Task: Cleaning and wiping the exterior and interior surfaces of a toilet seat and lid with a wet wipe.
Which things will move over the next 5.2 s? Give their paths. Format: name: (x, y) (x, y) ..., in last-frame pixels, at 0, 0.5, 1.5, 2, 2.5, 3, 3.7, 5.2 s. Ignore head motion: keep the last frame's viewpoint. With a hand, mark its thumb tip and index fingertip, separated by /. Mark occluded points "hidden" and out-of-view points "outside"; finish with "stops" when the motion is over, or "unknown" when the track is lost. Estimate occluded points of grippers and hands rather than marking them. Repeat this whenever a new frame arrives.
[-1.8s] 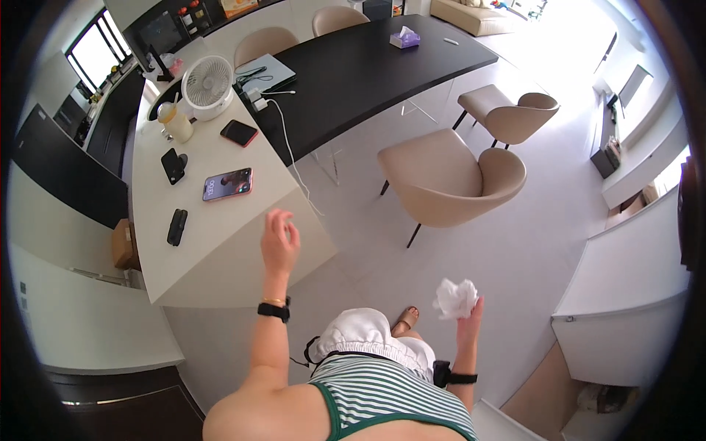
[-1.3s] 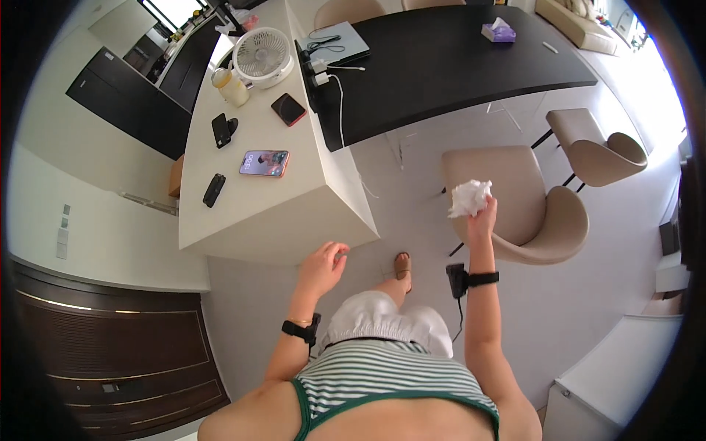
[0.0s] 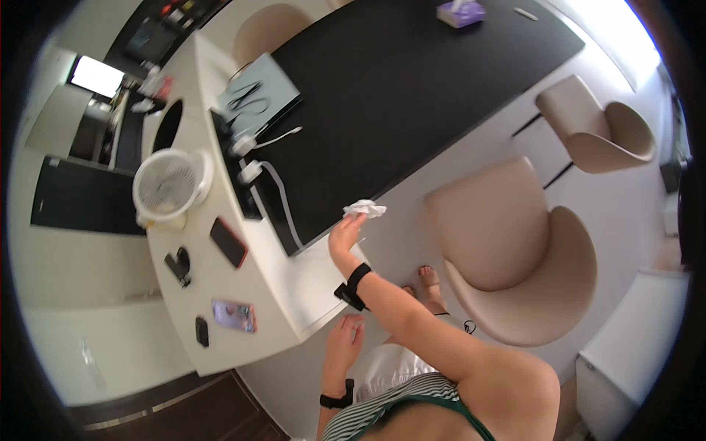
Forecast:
white wet wipe: (364, 209) (327, 236) (491, 330) (596, 371) (648, 329) hidden hidden hidden
left hand: (361, 326)/(360, 320) (359, 349)/(356, 343) (463, 339)/(466, 324) (597, 382)/(607, 358) (645, 334)/(644, 325) unknown
right hand: (351, 216)/(361, 210) (323, 235)/(320, 239) (506, 320)/(493, 318) (607, 366)/(598, 358) (653, 332)/(652, 326) unknown

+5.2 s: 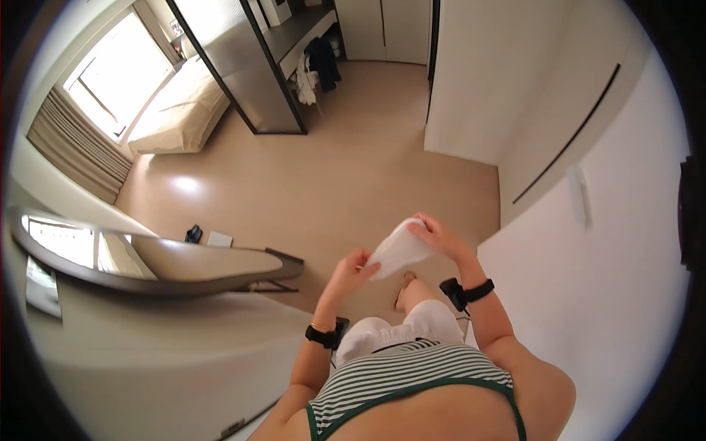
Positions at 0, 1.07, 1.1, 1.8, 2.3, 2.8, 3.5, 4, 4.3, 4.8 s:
white wet wipe: (398, 249) (358, 51) (359, 48) (386, 23) (454, 42) (491, 58) (526, 49) (539, 64) (554, 63) (553, 67)
left hand: (376, 266)/(371, 259) (359, 53)/(355, 55) (362, 52)/(358, 53) (381, 18)/(378, 16) (426, 15)/(429, 15) (473, 26)/(476, 27) (503, 27)/(505, 27) (516, 42)/(518, 42) (517, 47)/(518, 47) (519, 52)/(521, 52)
right hand: (410, 223)/(407, 222) (364, 55)/(365, 57) (365, 52)/(366, 54) (391, 22)/(391, 22) (456, 41)/(459, 44) (497, 57)/(497, 60) (532, 50)/(532, 51) (541, 63)/(541, 66) (553, 63)/(555, 64) (547, 65)/(550, 65)

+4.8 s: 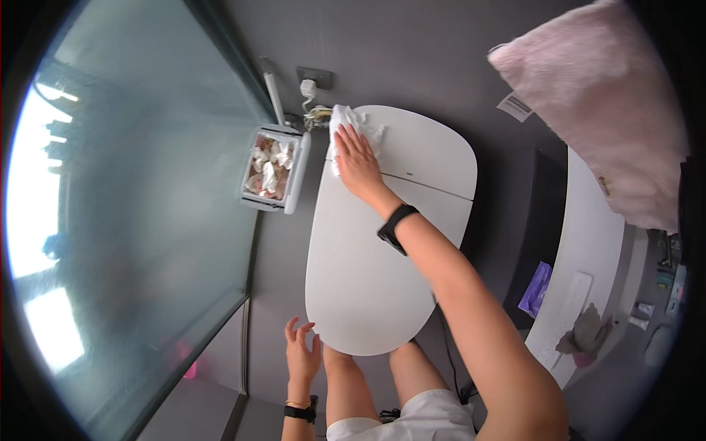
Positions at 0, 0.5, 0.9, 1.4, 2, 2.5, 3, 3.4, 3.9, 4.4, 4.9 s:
white wet wipe: (353, 130) (466, 168) (350, 123) (457, 179) (331, 331) (419, 177) (409, 317) (343, 259) (397, 338) (331, 399) (358, 405)
left hand: (314, 338)/(309, 327) (315, 307)/(298, 280) (316, 313)/(303, 283) (295, 350)/(278, 336) (291, 370)/(279, 358) (314, 348)/(304, 331) (323, 344)/(311, 324) (308, 354)/(299, 338) (282, 363)/(274, 350) (277, 370)/(269, 359) (293, 370)/(286, 359)
right hand: (334, 160)/(336, 135) (447, 180)/(461, 162) (332, 150)/(338, 124) (438, 192)/(444, 174) (339, 348)/(322, 338) (413, 206)/(412, 185) (384, 332)/(396, 317) (356, 285)/(345, 267) (401, 336)/(411, 332) (333, 385)/(324, 393) (365, 401)/(360, 402)

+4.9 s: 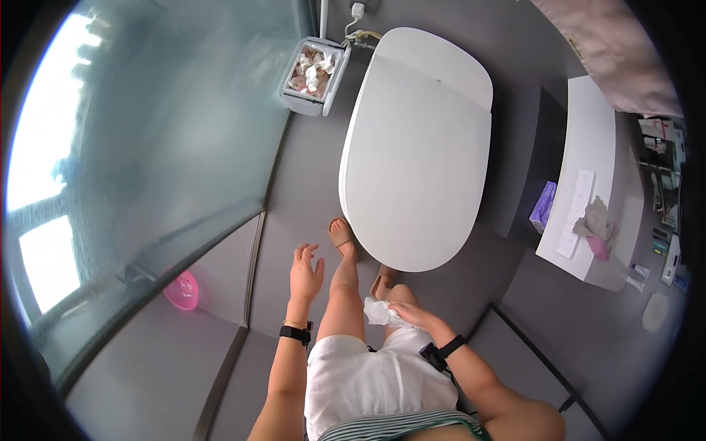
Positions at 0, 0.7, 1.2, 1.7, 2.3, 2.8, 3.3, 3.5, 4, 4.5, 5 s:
white wet wipe: (382, 312) (453, 239) (370, 205) (369, 99) (369, 72) (469, 108) (451, 77) (475, 90) (476, 118) (479, 101) (477, 145)
left hand: (323, 261)/(317, 248) (351, 285)/(346, 275) (341, 277)/(335, 267) (326, 265)/(320, 256) (347, 252)/(340, 242) (349, 245)/(342, 236) (363, 241)/(356, 231) (361, 244)/(355, 234) (365, 249)/(359, 239) (365, 250)/(360, 241) (371, 241)/(366, 230)
right hand: (390, 306)/(382, 310) (454, 247)/(450, 239) (362, 227)/(360, 208) (364, 110)/(358, 95) (380, 83)/(379, 76) (472, 98)/(471, 98) (466, 89)/(456, 80) (482, 104)/(476, 95) (463, 132)/(468, 128) (481, 99)/(485, 94) (470, 159)/(467, 146)

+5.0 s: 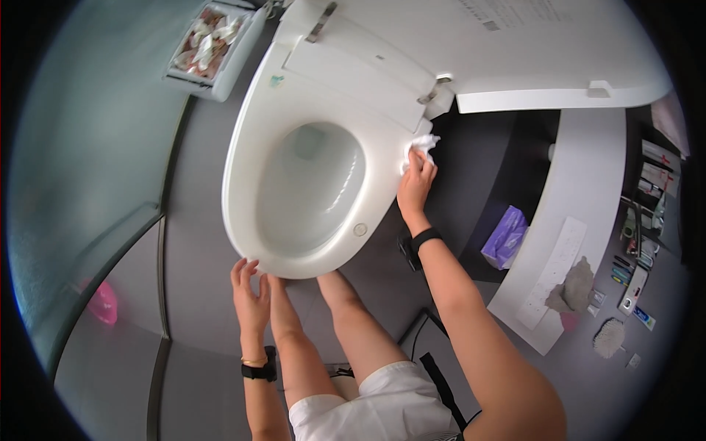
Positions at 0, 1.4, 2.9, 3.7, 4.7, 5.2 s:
white wet wipe: (420, 149) (278, 265) (260, 125) (354, 239) (297, 169) (392, 126)
left hand: (263, 277)/(255, 263) (197, 342)/(187, 331) (230, 278)/(223, 267) (224, 285)/(219, 274) (245, 308)/(237, 298) (235, 318)/(226, 308)
right hand: (408, 167)/(406, 149) (289, 279)/(285, 277) (264, 146)/(256, 134) (356, 263)/(352, 260) (312, 178)/(306, 175) (393, 144)/(389, 139)

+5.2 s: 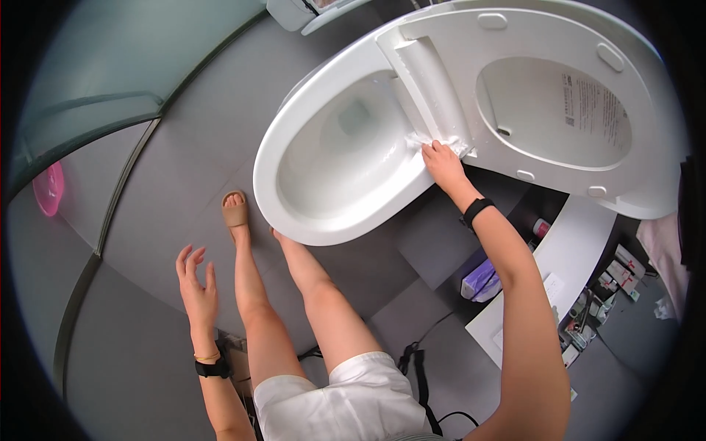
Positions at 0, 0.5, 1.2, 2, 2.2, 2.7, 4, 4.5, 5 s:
white wet wipe: (437, 146) (419, 91) (463, 113) (607, 120) (551, 75) (480, 115) (491, 360) (547, 341) (576, 300)
left hand: (209, 265)/(203, 250) (206, 271)/(199, 256) (204, 273)/(199, 257) (210, 232)/(204, 212) (262, 196)/(252, 164) (251, 180)/(246, 162) (196, 236)/(203, 192) (577, 368)/(600, 345) (596, 343)/(606, 335)
right hand: (430, 161)/(428, 154) (426, 118)/(414, 96) (477, 129)/(466, 117) (617, 140)/(618, 112) (562, 85)/(563, 62) (481, 128)/(479, 118) (504, 353)/(510, 345) (558, 345)/(557, 339) (584, 306)/(582, 302)

